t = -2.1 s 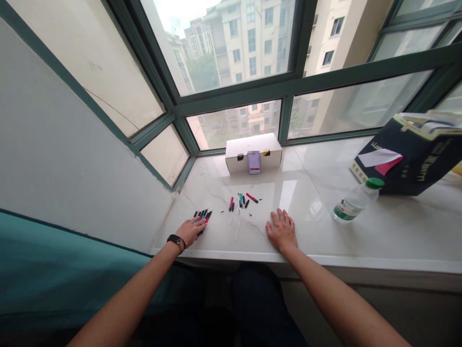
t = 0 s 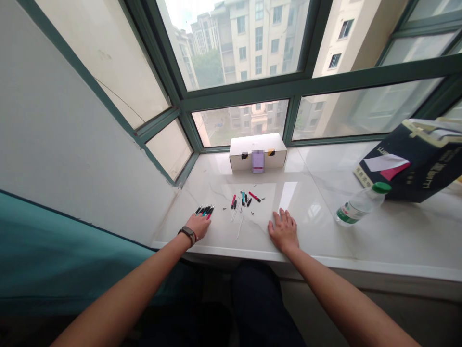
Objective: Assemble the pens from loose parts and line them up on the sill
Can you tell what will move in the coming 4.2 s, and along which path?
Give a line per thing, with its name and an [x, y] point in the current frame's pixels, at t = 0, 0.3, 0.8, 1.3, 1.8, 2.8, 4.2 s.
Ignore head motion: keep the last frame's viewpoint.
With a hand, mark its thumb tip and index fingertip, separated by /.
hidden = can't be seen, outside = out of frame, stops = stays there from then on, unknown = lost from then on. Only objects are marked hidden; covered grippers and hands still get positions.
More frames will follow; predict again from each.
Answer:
red pen barrel: [234, 200] [234, 200] [234, 200] [234, 197] [215, 218] [219, 225] [221, 224]
left hand: [206, 226]/[208, 227] [221, 216]/[222, 217] [236, 201]/[232, 201] [237, 202]/[233, 202] [221, 220]/[219, 220] [221, 227]/[221, 227] [222, 227]/[221, 226]

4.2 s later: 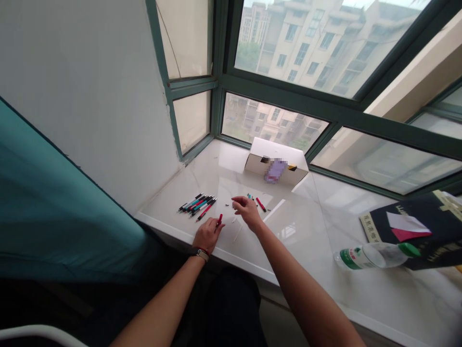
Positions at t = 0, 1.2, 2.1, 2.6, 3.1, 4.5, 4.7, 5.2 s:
white ink refill: [239, 231] [239, 231] [239, 231] hidden hidden [240, 228] [234, 223] [224, 218]
right hand: [234, 202]/[232, 200] [251, 210]/[249, 209] [241, 210]/[242, 212] [218, 216]/[221, 218] [220, 218]/[218, 216] [241, 223]/[239, 220] [239, 216]/[236, 215] [227, 215]/[227, 214]

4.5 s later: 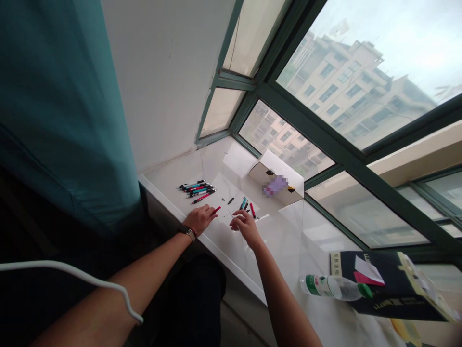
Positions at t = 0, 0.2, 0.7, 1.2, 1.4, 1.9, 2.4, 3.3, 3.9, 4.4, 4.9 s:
white ink refill: [232, 224] [229, 217] [223, 209] [224, 204] stops
right hand: [235, 220]/[234, 217] [238, 212]/[234, 211] [229, 207]/[227, 206] [232, 211]/[232, 209] [248, 213]/[247, 211] [240, 212]/[241, 213] [242, 210]/[242, 211] [236, 215]/[237, 217] [233, 198]/[232, 199] [231, 200]/[230, 202] [258, 215]/[258, 216]

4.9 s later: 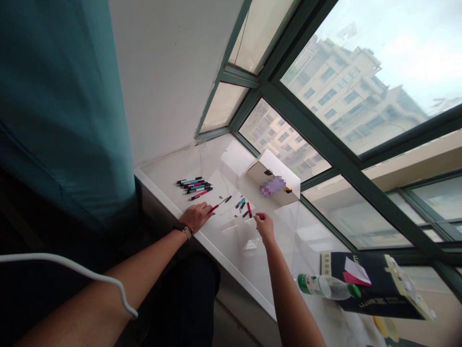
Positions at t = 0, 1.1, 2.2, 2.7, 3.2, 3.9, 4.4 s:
white ink refill: [221, 202] [222, 203] [226, 209] [227, 210] [224, 212] hidden hidden
black pen grip: [245, 214] [236, 203] [235, 208] [235, 209] [228, 212] stops
right hand: [255, 215]/[256, 215] [241, 205]/[240, 202] [240, 207]/[236, 206] [241, 209]/[237, 208] [233, 213]/[231, 210] [228, 210]/[230, 217] [228, 210]/[228, 216]

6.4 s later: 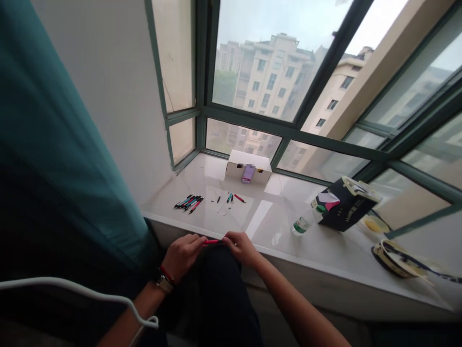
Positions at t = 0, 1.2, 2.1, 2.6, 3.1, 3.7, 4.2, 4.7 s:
red pen barrel: [212, 242] [212, 210] stops
black pen grip: [222, 242] [219, 210] stops
left hand: [204, 245]/[208, 242] [208, 212]/[210, 211] stops
right hand: [224, 238]/[225, 247] [234, 209]/[233, 204] [228, 208]/[229, 209] [233, 202]/[234, 202] [230, 208]/[229, 208] [233, 208]/[228, 208] [232, 208]/[229, 209] [230, 212]/[228, 211]

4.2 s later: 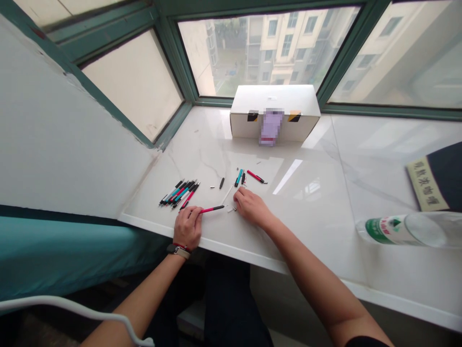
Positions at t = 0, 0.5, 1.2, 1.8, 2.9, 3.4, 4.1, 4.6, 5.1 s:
red pen barrel: [207, 210] [205, 209] [206, 210] [209, 211] [210, 212] [210, 213] [210, 213] [209, 215] [191, 241]
black pen grip: [219, 207] [216, 206] [218, 206] [220, 208] [220, 209] [220, 211] [220, 211] [219, 213] [202, 233]
small metal pen tip: [235, 201] [232, 207] [228, 206] [226, 207] [225, 209] [226, 211] [225, 209] [224, 211] [210, 227]
left hand: [201, 216]/[204, 210] [199, 215]/[203, 211] [200, 216]/[203, 211] [202, 217]/[205, 210] [202, 217]/[206, 211] [202, 217]/[207, 211] [203, 217]/[208, 212] [202, 218]/[206, 213] [187, 249]/[195, 242]
right hand: [241, 202]/[236, 202] [236, 211]/[233, 209] [230, 207]/[229, 207] [229, 209]/[226, 209] [226, 209]/[226, 211] [225, 208]/[230, 215] [225, 208]/[233, 217] [223, 207]/[234, 218] [244, 233]/[246, 248]

